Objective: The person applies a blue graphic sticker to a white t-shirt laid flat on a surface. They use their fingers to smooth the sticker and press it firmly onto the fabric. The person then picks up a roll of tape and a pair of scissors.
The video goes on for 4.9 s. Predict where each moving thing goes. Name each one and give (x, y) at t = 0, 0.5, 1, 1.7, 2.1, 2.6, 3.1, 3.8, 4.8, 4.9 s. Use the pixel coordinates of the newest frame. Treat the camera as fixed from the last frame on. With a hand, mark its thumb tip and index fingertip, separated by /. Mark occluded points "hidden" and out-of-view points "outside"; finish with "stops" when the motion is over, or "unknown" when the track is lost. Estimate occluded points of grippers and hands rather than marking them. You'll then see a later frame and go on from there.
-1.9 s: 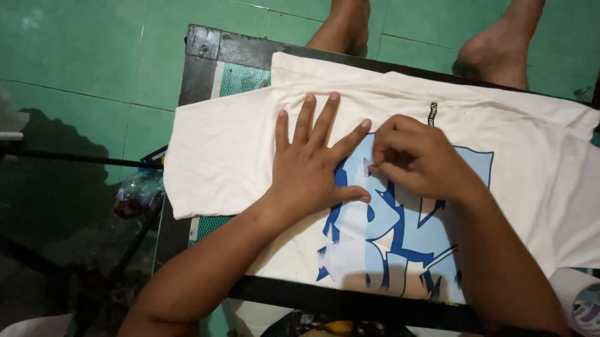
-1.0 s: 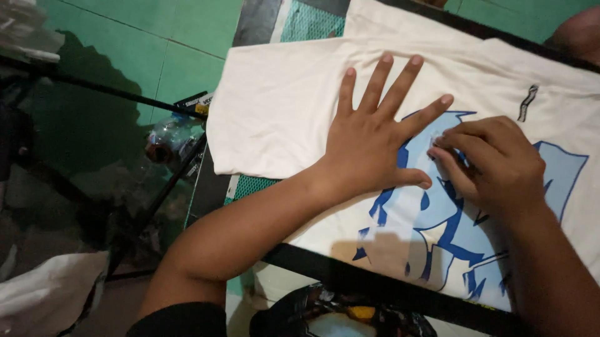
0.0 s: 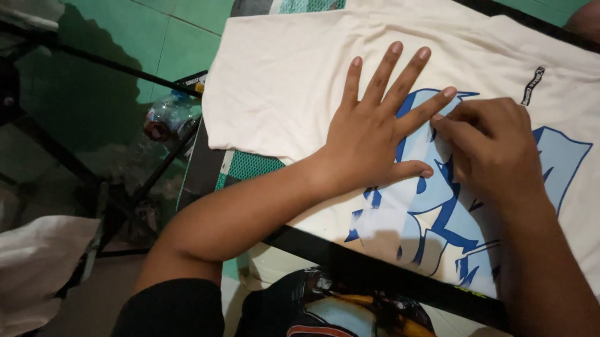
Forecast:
small piece of white tape: hidden hidden hidden (458, 109) (460, 110) (462, 111) (464, 111) (456, 117) (443, 119) (475, 107)
right hand: (444, 124)/(438, 121) (457, 130)/(437, 120) (443, 122)/(452, 134) (480, 108)/(469, 103) (436, 118)/(438, 119) (447, 122)/(442, 117) (483, 108)/(473, 104) (468, 113)/(462, 108) (472, 120)/(454, 113) (491, 103)/(481, 98)

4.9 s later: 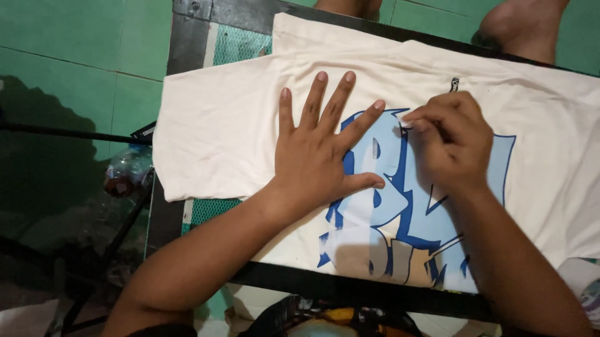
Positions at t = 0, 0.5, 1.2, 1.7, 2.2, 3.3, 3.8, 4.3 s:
small piece of white tape: (404, 124) hidden hidden (396, 125) (410, 119) (415, 106) (397, 121) (404, 122)
left hand: (385, 186)/(382, 101) (385, 183)/(383, 100) (387, 183)/(380, 100) (386, 187)/(381, 100) (384, 187)/(381, 100) (381, 159)/(355, 152) (362, 140)/(366, 148) (362, 143)/(372, 139)
right hand: (417, 118)/(407, 115) (377, 141)/(378, 137) (376, 146)/(373, 140) (404, 123)/(398, 122) (427, 107)/(419, 114) (425, 105)/(414, 102) (410, 123)/(395, 115) (413, 123)/(400, 119)

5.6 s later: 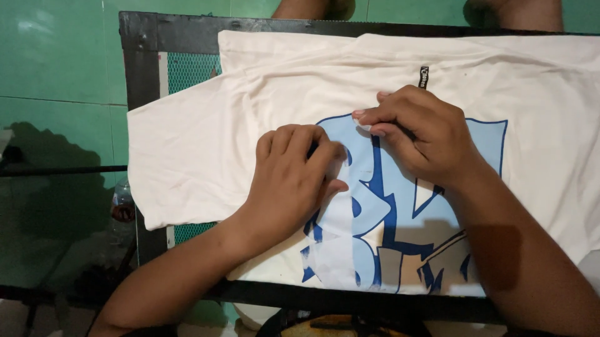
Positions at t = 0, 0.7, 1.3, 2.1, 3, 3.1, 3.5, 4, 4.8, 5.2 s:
small piece of white tape: (363, 124) (363, 125) (363, 126) (362, 126) (363, 126) (363, 127) (363, 127) (362, 126) (357, 142) (352, 142)
left hand: (352, 181)/(338, 156) (343, 186)/(338, 169) (351, 195)/(334, 164) (337, 192)/(332, 165) (345, 191)/(337, 149) (345, 191)/(338, 147) (340, 192)/(339, 144) (350, 166)/(340, 142) (349, 168)/(343, 106) (351, 172)/(343, 103)
right hand: (374, 126)/(361, 119) (375, 128)/(362, 119) (375, 128)/(361, 117) (375, 128)/(361, 117) (375, 126)/(359, 117) (375, 127)/(359, 118) (376, 125)/(360, 118) (374, 125)/(359, 114) (355, 152)/(353, 135) (342, 147)/(351, 149)

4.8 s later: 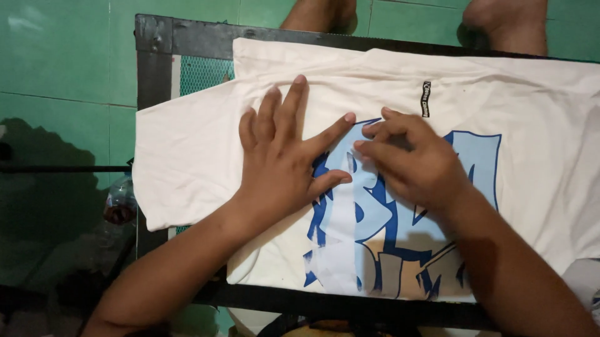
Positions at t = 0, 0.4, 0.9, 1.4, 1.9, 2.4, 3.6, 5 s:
small piece of white tape: (364, 150) (359, 150) (354, 151) (364, 144) hidden hidden hidden (389, 127)
left hand: (354, 175)/(351, 115) (355, 179)/(350, 112) (354, 180)/(351, 111) (364, 183)/(358, 110) (363, 182)/(355, 109) (363, 183)/(356, 108) (363, 169)/(357, 106) (353, 223)/(370, 165)
right hand: (362, 159)/(360, 143) (348, 155)/(357, 157) (364, 149)/(356, 139) (380, 141)/(368, 139) (337, 168)/(349, 155) (343, 159)/(352, 151) (347, 158)/(357, 151) (404, 119)/(396, 116)

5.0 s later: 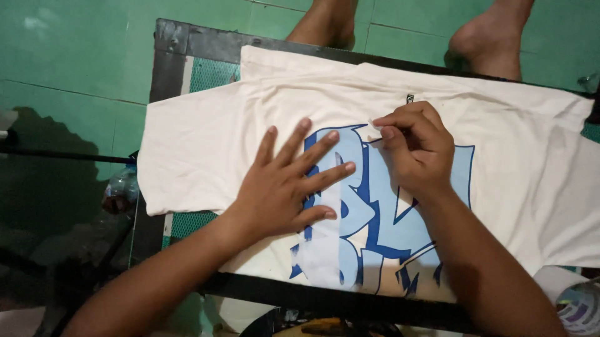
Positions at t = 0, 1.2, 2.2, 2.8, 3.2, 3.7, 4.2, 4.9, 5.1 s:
small piece of white tape: (372, 131) hidden (356, 141) (355, 141) (354, 142) (354, 142) (357, 132) (361, 118) (362, 122)
left hand: (337, 216)/(354, 164) (329, 239)/(351, 170) stops
right hand: (386, 124)/(378, 121) (351, 159)/(343, 149) (368, 136)/(360, 132) (342, 149)/(346, 149) (341, 152)/(342, 152) (368, 135)/(357, 132) (340, 152)/(347, 152) (374, 123)/(368, 110) (366, 133)/(369, 116)

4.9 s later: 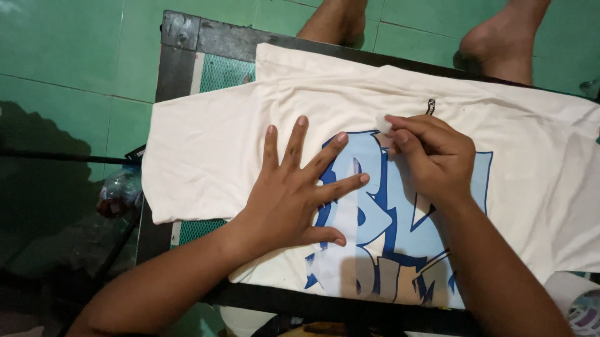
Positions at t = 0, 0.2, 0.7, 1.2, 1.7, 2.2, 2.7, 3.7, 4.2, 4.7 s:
small piece of white tape: (383, 124) (383, 128) (393, 136) (384, 142) (382, 140) (379, 141) (377, 145) (373, 141) (370, 139) hidden
right hand: (398, 130)/(391, 116) (387, 139)/(391, 122) (393, 143)/(390, 124) (384, 152)/(383, 127) (386, 142)/(383, 130) (378, 147)/(379, 132) (378, 150)/(382, 124) (361, 158)/(356, 160) (376, 131)/(377, 135) (363, 158)/(357, 160)

